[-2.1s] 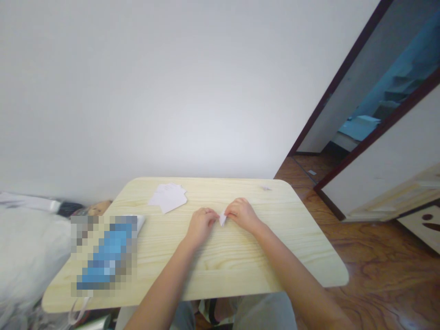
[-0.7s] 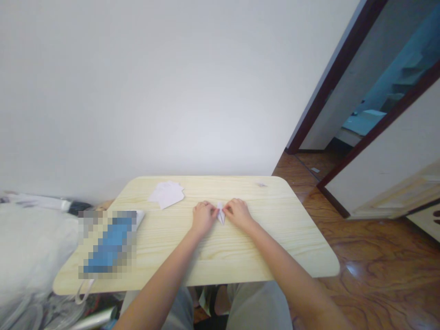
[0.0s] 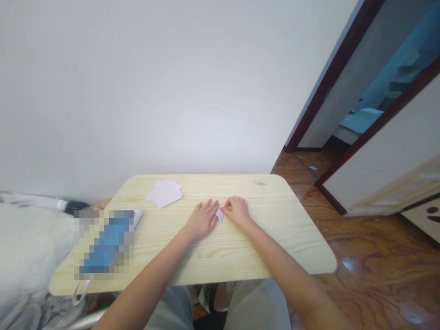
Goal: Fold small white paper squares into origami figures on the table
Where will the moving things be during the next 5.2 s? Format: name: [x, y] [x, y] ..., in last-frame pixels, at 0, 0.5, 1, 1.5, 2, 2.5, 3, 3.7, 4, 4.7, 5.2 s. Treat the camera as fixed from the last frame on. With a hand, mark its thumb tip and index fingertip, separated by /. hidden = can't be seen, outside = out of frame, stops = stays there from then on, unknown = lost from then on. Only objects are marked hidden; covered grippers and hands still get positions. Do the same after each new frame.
left hand: [218, 217]/[222, 206] [217, 223]/[218, 208] [216, 228]/[219, 213] [217, 230]/[218, 213] [216, 218]/[220, 214] [215, 214]/[216, 217] [215, 216]/[216, 218] [216, 215]/[216, 217] [216, 215]/[215, 215] [216, 214]/[214, 216] [216, 213]/[211, 208]
right hand: [222, 209]/[226, 208] [224, 207]/[229, 209] [224, 211]/[229, 207] [235, 209]/[236, 206] [220, 217]/[218, 215] [219, 217]/[219, 217] [221, 214]/[220, 215] [220, 214]/[220, 215] [220, 214]/[222, 215] [221, 214]/[223, 216] [222, 213]/[224, 207]

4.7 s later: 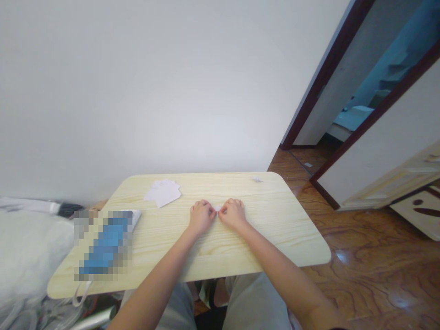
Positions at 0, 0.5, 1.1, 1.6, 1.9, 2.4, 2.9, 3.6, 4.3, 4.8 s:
left hand: [215, 212]/[213, 213] [214, 210]/[210, 205] [214, 220]/[221, 214] [217, 219]/[219, 215] [216, 221]/[218, 218] [213, 218]/[219, 212] stops
right hand: [220, 211]/[221, 213] [221, 210]/[223, 205] [223, 215]/[224, 215] [222, 219]/[218, 217] [221, 218]/[220, 217] [219, 217]/[220, 217] [219, 214]/[221, 215] [220, 213]/[223, 214] [224, 217]/[219, 214] [222, 210]/[219, 211]

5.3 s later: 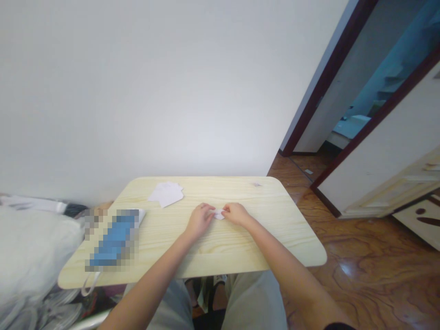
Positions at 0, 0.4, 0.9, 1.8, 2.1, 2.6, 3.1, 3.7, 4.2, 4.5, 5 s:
left hand: [213, 213]/[215, 209] [218, 219]/[222, 217] [218, 215]/[218, 215] [217, 211]/[216, 214] [217, 212]/[216, 214] [218, 213]/[213, 208] [217, 213]/[213, 207] [221, 220]/[222, 216] [216, 216]/[220, 215] stops
right hand: [223, 212]/[224, 214] [223, 212]/[224, 209] [223, 216]/[224, 215] [223, 212]/[224, 214] [222, 213]/[224, 214] [221, 212]/[225, 208] [223, 213]/[221, 205] [227, 215]/[223, 211] stops

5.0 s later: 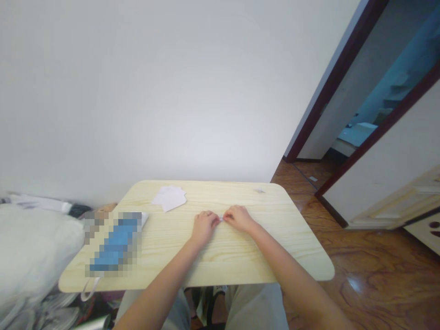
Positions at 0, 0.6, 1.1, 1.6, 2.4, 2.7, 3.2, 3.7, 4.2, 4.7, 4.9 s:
small white folded origami paper: [221, 220] [221, 219] [220, 217] [222, 217] [223, 217] [222, 218] [218, 219] [222, 217] [225, 218] [223, 208] [223, 208]
left hand: [219, 220]/[219, 221] [218, 219]/[218, 221] [218, 219]/[220, 212] [221, 216]/[221, 219] [222, 218]/[221, 220] [222, 224]/[224, 218] [218, 235]/[215, 220] [226, 236]/[224, 220] [222, 221]/[223, 218] [222, 207]/[224, 207] [222, 209]/[225, 209]
right hand: [226, 218]/[224, 220] [225, 217]/[225, 220] [226, 218]/[226, 219] [224, 218]/[226, 218] [226, 210]/[230, 210] [225, 214]/[227, 212] [225, 213]/[227, 212] [228, 212]/[232, 210] [236, 209]/[236, 207] [225, 209]/[226, 209] [226, 209]/[226, 209]

